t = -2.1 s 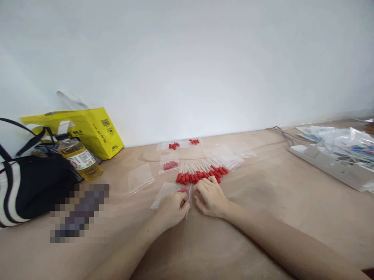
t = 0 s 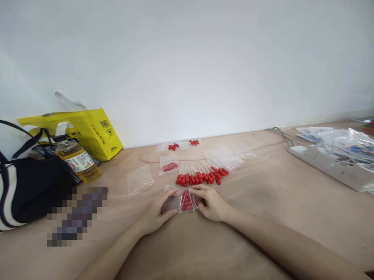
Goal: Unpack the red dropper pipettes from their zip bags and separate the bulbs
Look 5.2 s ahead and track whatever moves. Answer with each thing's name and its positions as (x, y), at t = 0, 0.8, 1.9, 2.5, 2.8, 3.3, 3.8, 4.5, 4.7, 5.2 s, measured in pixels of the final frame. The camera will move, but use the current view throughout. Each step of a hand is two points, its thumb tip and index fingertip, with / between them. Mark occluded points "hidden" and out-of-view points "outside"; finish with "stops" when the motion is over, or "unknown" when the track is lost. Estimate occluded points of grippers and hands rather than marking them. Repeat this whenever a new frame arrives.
bunch of red-bulb droppers: (186, 197) (188, 198) (208, 187) (220, 168) (192, 183) (172, 180) stops
bunch of red-bulb droppers: (186, 206) (186, 208) (193, 205) (193, 205) (193, 205) (193, 205) (193, 205) (194, 205) (199, 203) (205, 200)
left hand: (174, 209)/(178, 190) (175, 211)/(179, 194) (175, 208)/(180, 200) (176, 195)/(178, 193) (186, 173)/(188, 180) (180, 173)/(172, 174) (176, 172)/(167, 177) (183, 205)/(189, 196) stops
right hand: (202, 204)/(186, 197) (191, 208)/(188, 196) (205, 192)/(204, 186) (216, 167)/(218, 165) (186, 185)/(187, 182) (208, 187)/(205, 188) (205, 196)/(202, 198) (193, 212)/(192, 208) (199, 208)/(197, 206) (202, 206)/(202, 203)

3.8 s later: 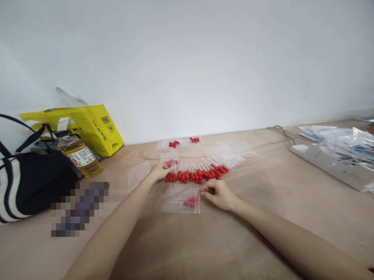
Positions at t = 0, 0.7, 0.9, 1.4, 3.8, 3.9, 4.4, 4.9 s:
bunch of red-bulb droppers: (191, 201) (193, 201) (198, 199) (204, 197) hidden (169, 178) stops
left hand: (176, 168)/(166, 174) (182, 201)/(188, 193) stops
right hand: (204, 193)/(201, 195) (192, 208)/(191, 204) (197, 204)/(196, 202) (201, 202)/(201, 200) (204, 193)/(199, 192) (204, 193)/(199, 192) (205, 196)/(198, 189) (203, 198)/(195, 189)

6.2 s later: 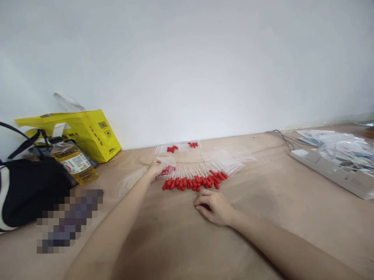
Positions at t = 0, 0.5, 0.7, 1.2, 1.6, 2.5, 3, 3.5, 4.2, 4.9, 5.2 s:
clear zip bag: hidden (159, 167) (153, 164) (153, 217) (177, 217) (183, 209) (181, 211) stops
bunch of red-bulb droppers: hidden (163, 170) (157, 168) (160, 216) (184, 214) (189, 206) (190, 203) (188, 207) stops
bunch of red-bulb droppers: hidden (158, 171) (152, 169) (151, 227) (179, 226) (189, 215) (188, 216) (188, 217) stops
right hand: (200, 209)/(196, 209) (201, 209)/(196, 209) (200, 209)/(196, 209) (200, 208)/(196, 209) (203, 206)/(198, 208) (199, 209)/(198, 193) (200, 206)/(198, 189) (196, 213)/(197, 188) (198, 205)/(196, 190) stops

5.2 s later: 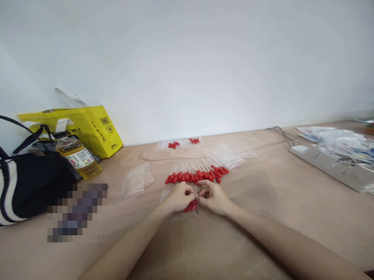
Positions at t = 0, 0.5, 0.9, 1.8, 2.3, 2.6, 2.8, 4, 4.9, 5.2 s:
bunch of red-bulb droppers: (189, 209) (189, 210) (192, 210) (193, 211) (192, 209) (194, 208) (193, 209) (195, 208) (197, 205) (197, 204)
left hand: (193, 196)/(194, 202) (195, 198)/(193, 205) (194, 199)/(196, 205) (194, 190)/(194, 197) (195, 187)/(194, 197) (198, 186)/(194, 196) (195, 187)/(194, 197) (194, 190)/(195, 198) (192, 191)/(189, 196) (187, 210)/(189, 191)
right hand: (198, 201)/(196, 185) (196, 195)/(197, 185) (202, 197)/(198, 185) (200, 196)/(198, 183) (200, 195)/(199, 180) (200, 193)/(199, 179) (200, 194)/(199, 179) (200, 195)/(197, 179) (206, 192)/(196, 192) (202, 195)/(197, 195)

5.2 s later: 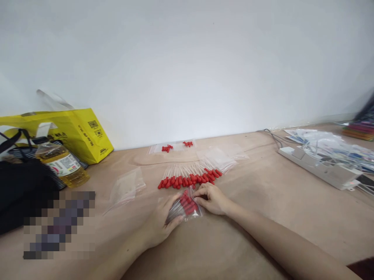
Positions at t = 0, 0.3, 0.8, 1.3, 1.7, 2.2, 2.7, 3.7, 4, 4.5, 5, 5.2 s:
bunch of red-bulb droppers: (187, 201) (188, 201) (188, 201) (187, 201) (188, 202) (188, 200) (191, 203) (202, 195) (203, 198) (209, 190) (228, 169) (204, 180)
left hand: (180, 217)/(183, 196) (181, 217)/(184, 198) (179, 218)/(181, 198) (179, 218)/(181, 198) (179, 219)/(181, 199) (178, 216)/(181, 199) (178, 216)/(182, 201) (178, 214)/(182, 205) (178, 214)/(182, 205) (178, 214)/(182, 204) (176, 209)/(179, 201) (179, 183)/(186, 187)
right hand: (196, 199)/(191, 200) (193, 210)/(192, 205) (194, 218)/(190, 202) (193, 215)/(187, 201) (193, 217)/(190, 202) (192, 206)/(191, 203) (189, 214)/(185, 206) (197, 202)/(194, 200) (199, 210)/(196, 197) (204, 199)/(202, 195) (223, 171)/(222, 171) (201, 181)/(198, 177)

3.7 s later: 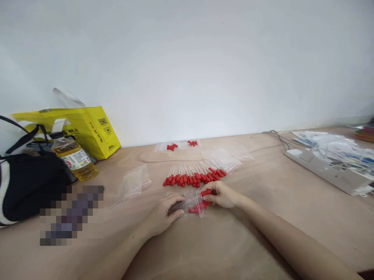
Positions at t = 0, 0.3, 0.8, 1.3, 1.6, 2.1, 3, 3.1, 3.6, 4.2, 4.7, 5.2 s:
bunch of red-bulb droppers: (206, 193) (207, 195) (214, 188) (233, 168) (210, 178) (156, 181) (158, 181) stops
left hand: (182, 210)/(186, 202) (182, 210)/(186, 202) (182, 210)/(186, 201) (180, 205)/(183, 198) (184, 180)/(190, 184) (168, 168)/(164, 174) (170, 174)/(161, 179) (169, 174)/(162, 178) (169, 170)/(163, 177) (168, 174)/(162, 178) (180, 195)/(179, 193) (184, 210)/(187, 201)
right hand: (201, 199)/(198, 198) (203, 207)/(200, 195) (208, 196)/(206, 193) (228, 170)/(226, 170) (206, 179)/(202, 175) (204, 190)/(197, 180) (203, 200)/(200, 202) (202, 201)/(200, 203) (200, 201)/(198, 203) (206, 205)/(201, 205) (203, 201)/(202, 200) (194, 215)/(189, 212)

